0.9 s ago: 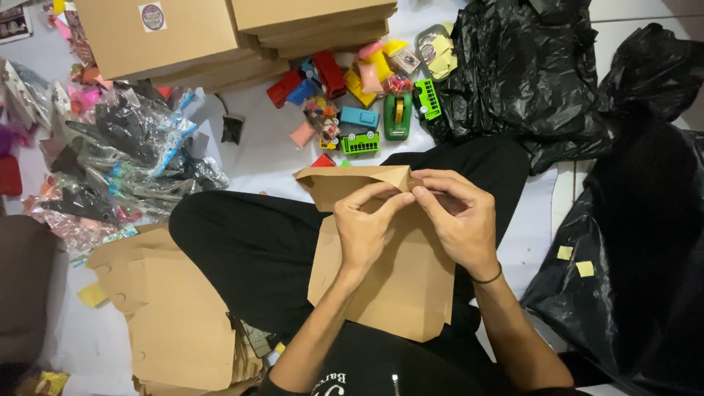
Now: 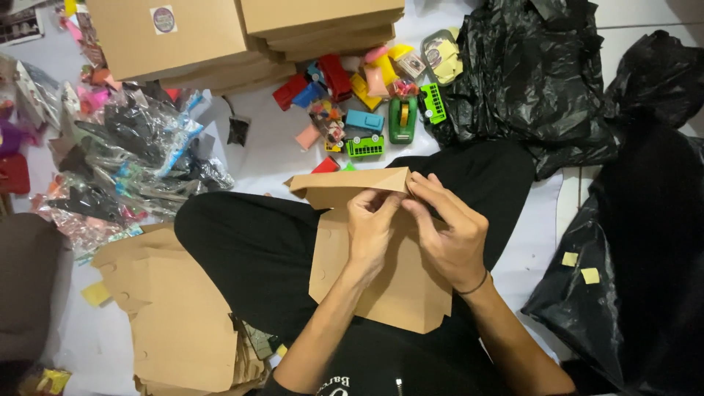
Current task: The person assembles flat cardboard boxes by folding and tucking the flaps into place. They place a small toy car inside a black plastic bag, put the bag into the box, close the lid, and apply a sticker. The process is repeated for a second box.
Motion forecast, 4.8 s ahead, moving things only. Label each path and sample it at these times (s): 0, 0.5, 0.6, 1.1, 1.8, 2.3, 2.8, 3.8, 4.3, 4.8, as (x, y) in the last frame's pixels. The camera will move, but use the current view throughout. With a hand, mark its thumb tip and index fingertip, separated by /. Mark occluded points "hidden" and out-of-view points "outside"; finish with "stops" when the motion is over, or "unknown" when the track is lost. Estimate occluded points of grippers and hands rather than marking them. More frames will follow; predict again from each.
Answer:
brown cardboard box: (382, 251) (368, 246) (373, 234) (358, 229) (344, 233) stops
left hand: (407, 190)/(404, 190) (387, 198)/(396, 185) (346, 197)/(333, 187) (297, 175)/(293, 154) (307, 184)/(302, 164) (303, 187)/(301, 179) (306, 187)/(305, 184) (308, 191)/(305, 186) stops
right hand: (407, 195)/(408, 183) (438, 173)/(437, 161) (449, 164)/(449, 149) (418, 152)/(416, 140) (329, 190)/(335, 179) (322, 176)/(323, 177) (321, 182)/(325, 183) (326, 180)/(324, 184) (326, 185)/(322, 184) (319, 192)/(324, 189)

